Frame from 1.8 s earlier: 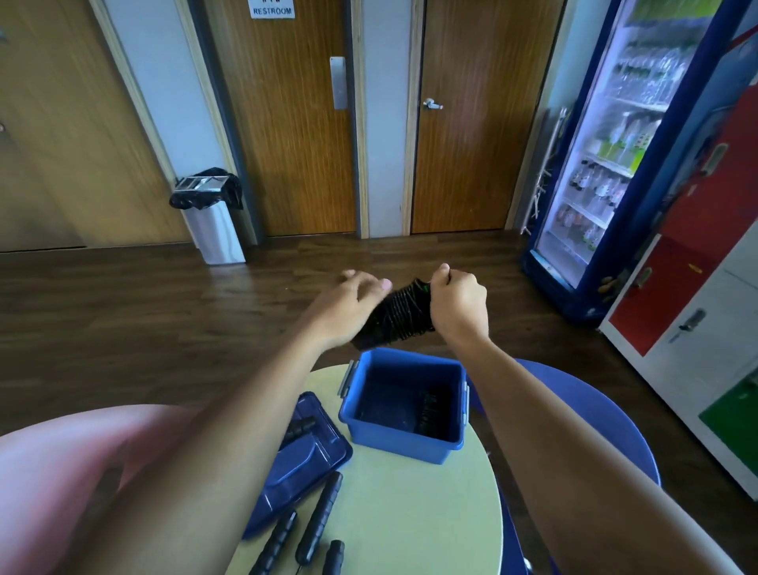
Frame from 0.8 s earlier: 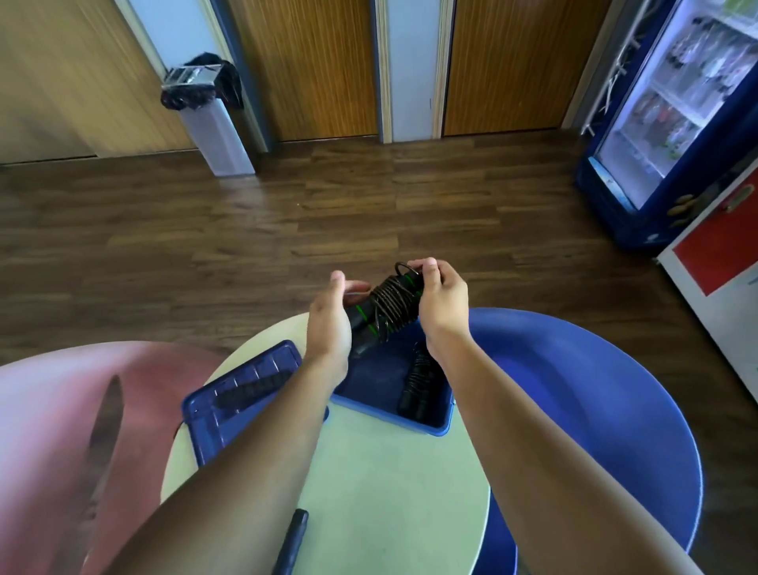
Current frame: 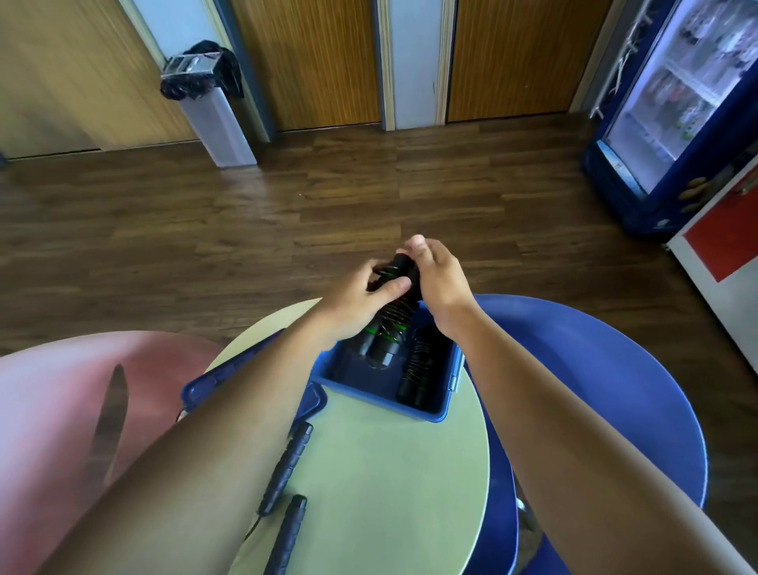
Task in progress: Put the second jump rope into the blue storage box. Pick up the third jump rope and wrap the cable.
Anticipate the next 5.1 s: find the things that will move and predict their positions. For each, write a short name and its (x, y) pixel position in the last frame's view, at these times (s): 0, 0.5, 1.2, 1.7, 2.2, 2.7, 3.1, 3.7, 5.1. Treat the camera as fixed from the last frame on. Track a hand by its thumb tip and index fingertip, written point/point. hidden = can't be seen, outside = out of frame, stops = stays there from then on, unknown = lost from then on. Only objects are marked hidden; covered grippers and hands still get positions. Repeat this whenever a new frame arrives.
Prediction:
black jump rope with green rings: (390, 314) (381, 344) (400, 365) (386, 363) (384, 356) stops
black jump rope with foam handles: (285, 500) (285, 500) (285, 500) (285, 500) (285, 500) (285, 500) (277, 520) (227, 449) hidden
left hand: (409, 282)/(400, 273) (395, 313)/(387, 316) (396, 334)/(379, 334) (390, 339)/(377, 327) (273, 403)/(279, 403) (264, 494)/(262, 483) (275, 492)/(266, 476) (214, 481)/(206, 438) unknown
right hand: (414, 236)/(399, 253) (447, 326)/(445, 317) (457, 344)/(443, 328) (446, 343)/(443, 333) (323, 418)/(324, 417) (274, 539)/(298, 530) (283, 548)/(300, 534) (272, 425)/(273, 401) unknown

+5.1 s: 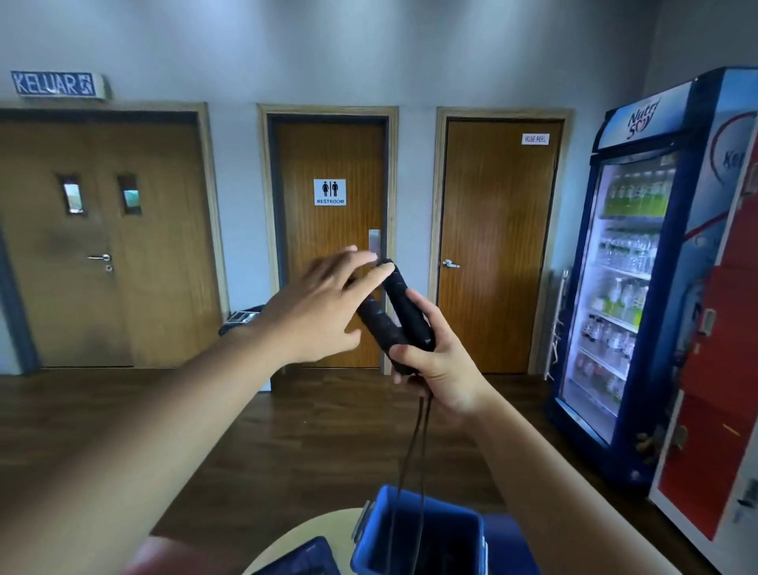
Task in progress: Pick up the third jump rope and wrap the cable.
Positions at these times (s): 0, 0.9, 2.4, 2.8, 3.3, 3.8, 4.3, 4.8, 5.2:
black jump rope with foam handles: (396, 320) (388, 318) (397, 387) (384, 337) (379, 315) (419, 373) (421, 312) (392, 323) (429, 371)
left hand: (367, 329)/(389, 258) (374, 328)/(373, 299) (396, 359)/(383, 388) (370, 327)/(396, 347) (388, 323)/(360, 322) (408, 374)/(413, 352) (386, 283)/(403, 310) (395, 326)/(375, 321) (407, 331)/(406, 349)
right hand: (389, 355)/(400, 292) (421, 374)/(410, 358) (423, 353)/(420, 356) (422, 346)/(418, 372) (411, 372)/(407, 370) (439, 333)/(440, 333) (451, 343)/(430, 358) (436, 366)/(431, 375) (443, 304)/(431, 304)

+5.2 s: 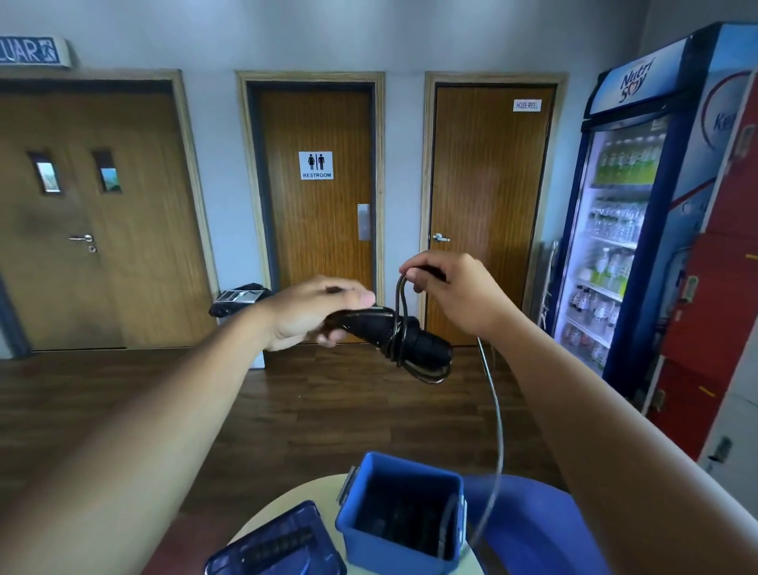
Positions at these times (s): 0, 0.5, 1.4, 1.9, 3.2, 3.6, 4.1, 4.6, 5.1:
black jump rope with foam handles: (393, 337) (374, 252) (383, 288) (393, 267) (369, 342) (367, 317) (362, 288) (341, 358) (339, 328)
left hand: (372, 298)/(373, 316) (336, 226)/(344, 253) (354, 238)/(356, 280) (372, 228)/(369, 255) (360, 286)/(347, 315) (348, 263)/(334, 293) (335, 259)/(331, 284) (347, 314)/(335, 329) (345, 281)/(344, 263)
right hand: (410, 270)/(399, 270) (367, 313)/(360, 307) (394, 295)/(390, 305) (385, 299)/(365, 307) (386, 300)/(385, 304) (390, 334)/(388, 312) (358, 348)/(354, 352) (359, 313)/(356, 323) (356, 294)/(349, 327)

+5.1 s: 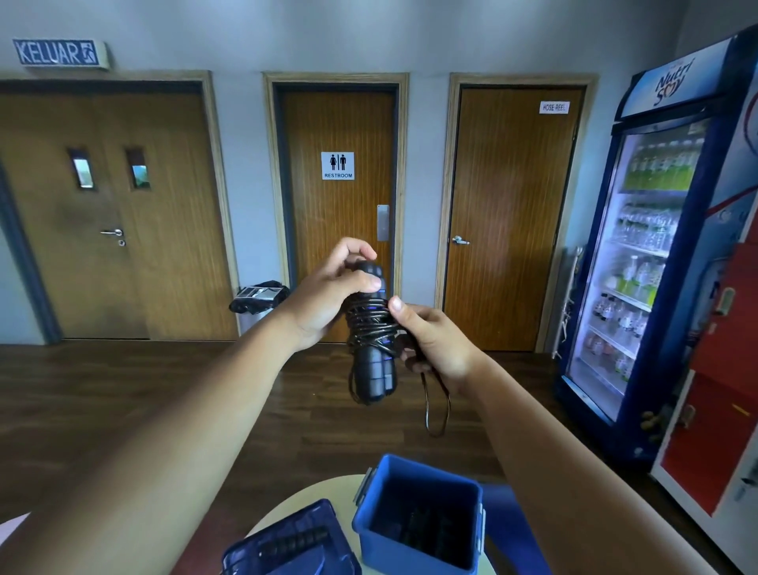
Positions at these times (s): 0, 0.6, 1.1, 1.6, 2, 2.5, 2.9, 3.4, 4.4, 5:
black jump rope with foam handles: (371, 330) (380, 336) (365, 320) (377, 339) (391, 353) (392, 358) (384, 345) (382, 343) (379, 332) (383, 331)
left hand: (379, 283)/(377, 264) (398, 333)/(391, 296) (383, 345)/(364, 312) (391, 332)/(395, 334) (420, 345)/(407, 317) (411, 339)/(420, 317) (398, 322)/(411, 303) (387, 317)/(384, 307) (395, 326)/(387, 273) (394, 313)/(385, 292)
right hand: (388, 296)/(379, 329) (391, 301)/(399, 342) (392, 327)/(380, 332) (402, 303)/(392, 296) (412, 311)/(411, 314) (432, 324)/(415, 325) (428, 309)/(420, 318) (414, 314)/(409, 338) (413, 287)/(403, 304) (420, 279)/(404, 292)

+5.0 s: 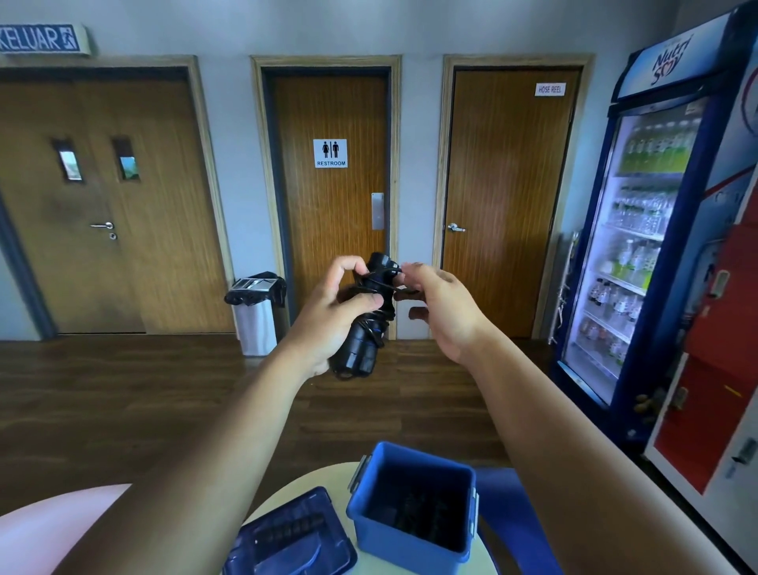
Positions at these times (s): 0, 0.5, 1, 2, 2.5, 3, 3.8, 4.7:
left hand: (379, 299)/(369, 278) (370, 274)/(365, 282) (373, 271)/(373, 288) (355, 258)/(355, 281) (354, 255)/(352, 278) (348, 244)/(350, 269) (362, 244)/(359, 267) (368, 269)/(369, 287)
right hand: (405, 264)/(389, 278) (395, 268)/(391, 287) (380, 268)/(385, 298) (375, 255)/(380, 283) (380, 253)/(377, 279) (375, 260)/(368, 282) (382, 281)/(368, 303) (395, 268)/(368, 286)

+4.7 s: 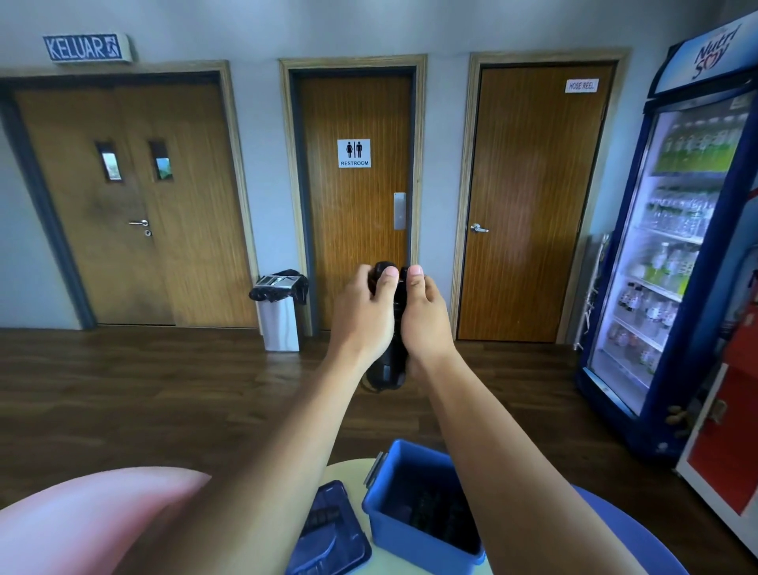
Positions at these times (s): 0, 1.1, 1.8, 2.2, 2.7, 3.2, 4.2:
black jump rope with foam handles: (392, 325) (385, 308) (382, 310) (369, 321) (347, 316) (324, 324) (394, 386)
left hand: (389, 266)/(389, 284) (366, 278)/(361, 266) (356, 265)/(348, 304) (318, 291)/(329, 315) (302, 271)/(305, 315) (272, 280)/(286, 323) (394, 393)/(397, 382)
right hand: (415, 265)/(388, 283) (419, 261)/(397, 267) (425, 274)/(413, 293) (423, 289)/(410, 313) (409, 285)/(389, 313) (385, 288)/(364, 315) (427, 326)/(418, 351)

